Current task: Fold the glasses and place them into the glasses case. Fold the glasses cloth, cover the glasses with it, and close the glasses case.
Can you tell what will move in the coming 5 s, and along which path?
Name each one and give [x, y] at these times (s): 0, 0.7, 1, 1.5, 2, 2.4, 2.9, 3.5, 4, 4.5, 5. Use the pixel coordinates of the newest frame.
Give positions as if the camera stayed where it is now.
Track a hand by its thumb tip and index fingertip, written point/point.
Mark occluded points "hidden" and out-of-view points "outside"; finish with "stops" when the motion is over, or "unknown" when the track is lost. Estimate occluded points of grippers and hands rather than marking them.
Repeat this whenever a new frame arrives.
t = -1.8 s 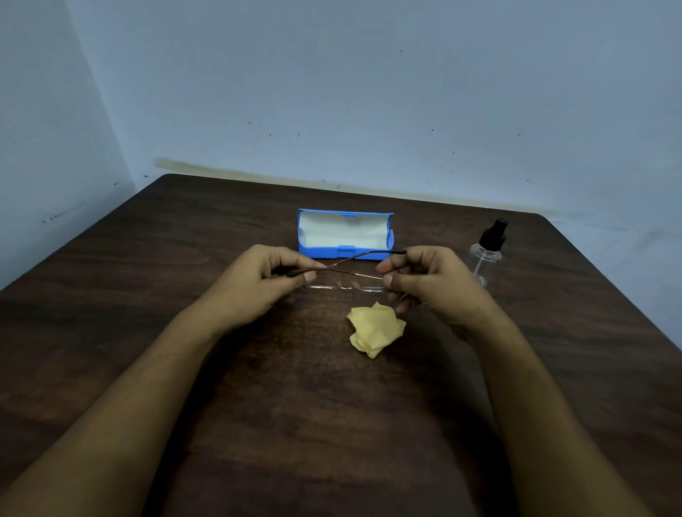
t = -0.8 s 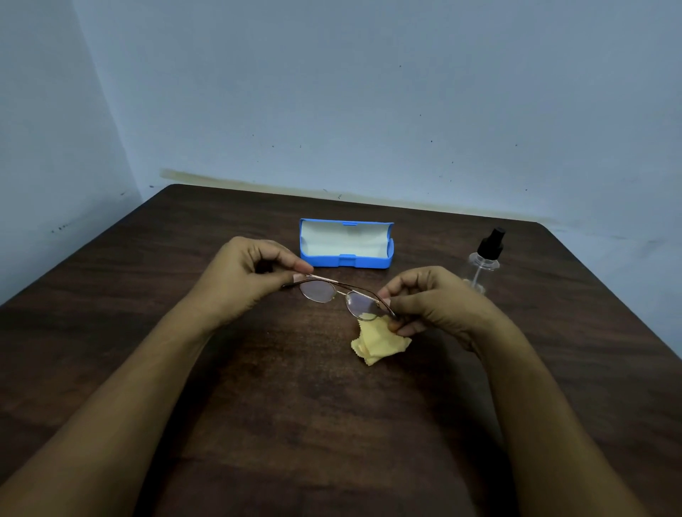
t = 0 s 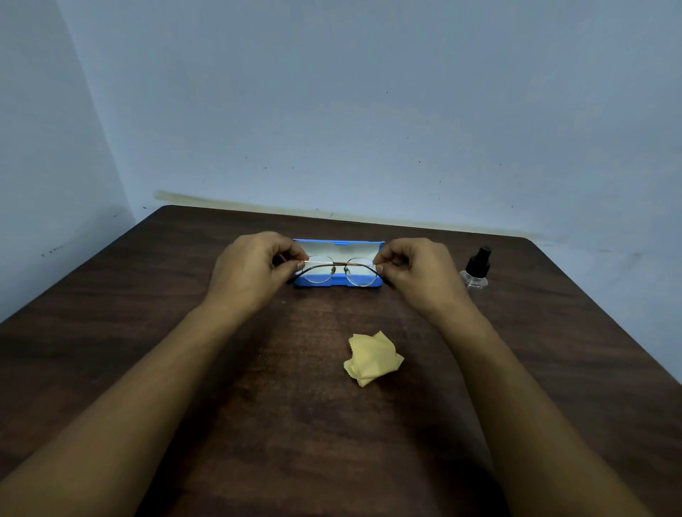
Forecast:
yellow glasses cloth: [372, 358] [372, 358] [372, 358] [372, 358] [372, 358] [350, 306] [349, 282] [347, 290] [333, 290] [341, 288] [337, 282]
left hand: [302, 261]/[304, 255] [306, 255]/[308, 249] [305, 258]/[307, 255] [307, 268]/[306, 268] [344, 289]/[341, 297] [349, 289]/[359, 295] [329, 272]/[341, 278] [317, 257]/[322, 269] [309, 252]/[325, 265] [312, 265]/[315, 247] [297, 270]/[295, 246]
right hand: [385, 265]/[377, 266] [378, 257]/[372, 254] [371, 263]/[369, 261] [371, 269]/[370, 275] [374, 336]/[386, 333] [365, 299]/[367, 296] [364, 264]/[375, 273] [359, 271]/[377, 276] [352, 287]/[365, 286] [378, 262]/[389, 264] [381, 277]/[380, 257]

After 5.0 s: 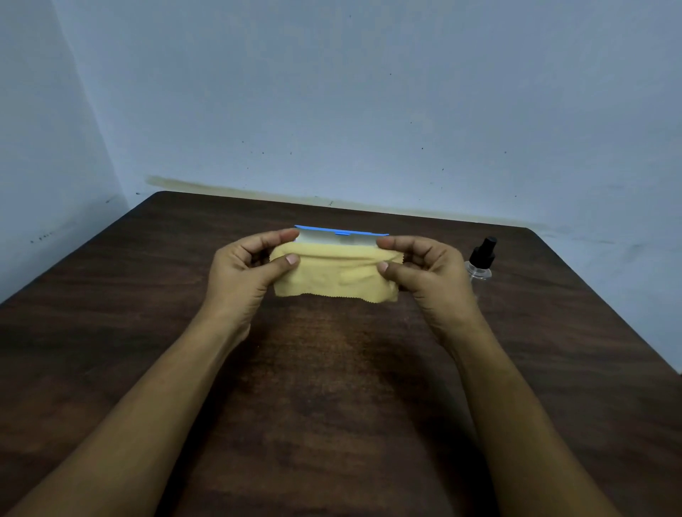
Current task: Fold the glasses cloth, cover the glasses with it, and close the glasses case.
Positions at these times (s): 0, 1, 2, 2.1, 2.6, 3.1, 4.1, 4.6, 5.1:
yellow glasses cloth: [337, 272] [339, 288] [340, 287] [340, 285] [338, 263] [338, 249] [338, 259] [339, 255] [339, 252]
left hand: [295, 259]/[294, 235] [302, 281]/[301, 273] [291, 261]/[283, 253] [291, 261]/[287, 258] [294, 255]/[294, 251] [295, 241]/[299, 233] [292, 250]/[303, 252] [301, 245]/[305, 242] [302, 247]/[308, 240]
right hand: [383, 267]/[382, 247] [378, 288]/[378, 274] [389, 268]/[397, 255] [390, 267]/[391, 261] [386, 260]/[388, 260] [386, 252]/[387, 245] [383, 260]/[373, 248] [384, 251]/[377, 245] [383, 248]/[380, 245]

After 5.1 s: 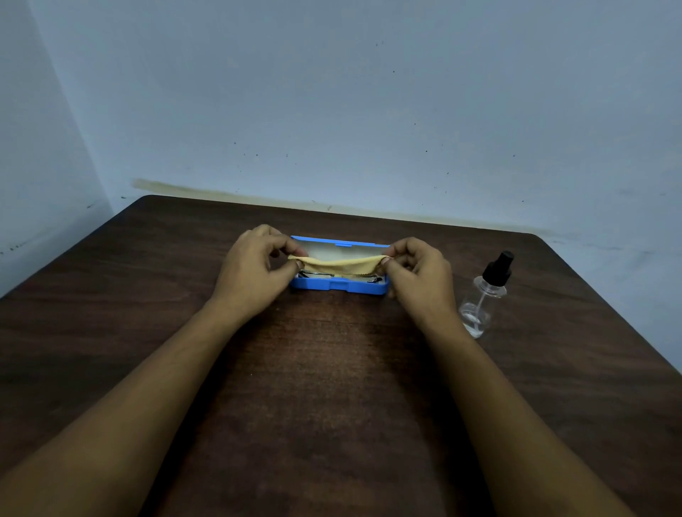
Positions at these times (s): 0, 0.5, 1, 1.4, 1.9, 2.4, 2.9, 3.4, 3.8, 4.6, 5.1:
left hand: [299, 261]/[306, 253] [293, 259]/[299, 253] [293, 268]/[302, 271] [295, 270]/[298, 274] [305, 277]/[296, 275] [305, 271]/[306, 269] [303, 267]/[301, 264] [306, 279]/[299, 273] [305, 278]/[299, 274] [293, 259]/[299, 247] [293, 261]/[295, 247]
right hand: [387, 262]/[384, 258] [389, 267]/[384, 265] [386, 281]/[379, 284] [378, 276]/[376, 283] [373, 278]/[375, 279] [366, 280]/[367, 282] [366, 280]/[368, 278] [363, 287]/[364, 282] [364, 285]/[365, 283] [383, 268]/[382, 261] [382, 267]/[379, 266]

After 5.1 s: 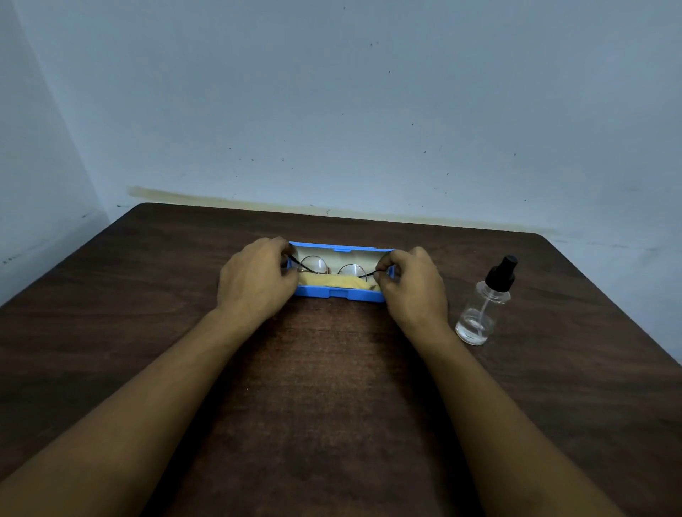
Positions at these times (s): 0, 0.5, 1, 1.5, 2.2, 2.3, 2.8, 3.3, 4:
blue glasses case: [340, 275] [340, 275] [340, 275] [339, 274] [340, 277] [338, 278] [338, 280] [336, 268] [334, 238]
left hand: [290, 266]/[292, 252] [297, 267]/[293, 269] [299, 274]/[298, 276] [291, 241]/[301, 234] [296, 271]/[294, 270] [296, 273]/[298, 260] [295, 278]/[298, 263] [301, 269]/[292, 241] [292, 252]/[282, 236]
right hand: [382, 270]/[379, 269] [386, 276]/[385, 280] [385, 283]/[381, 287] [392, 246]/[388, 246] [380, 282]/[384, 265] [379, 282]/[383, 263] [379, 285]/[381, 269] [377, 273]/[384, 250] [375, 250]/[379, 228]

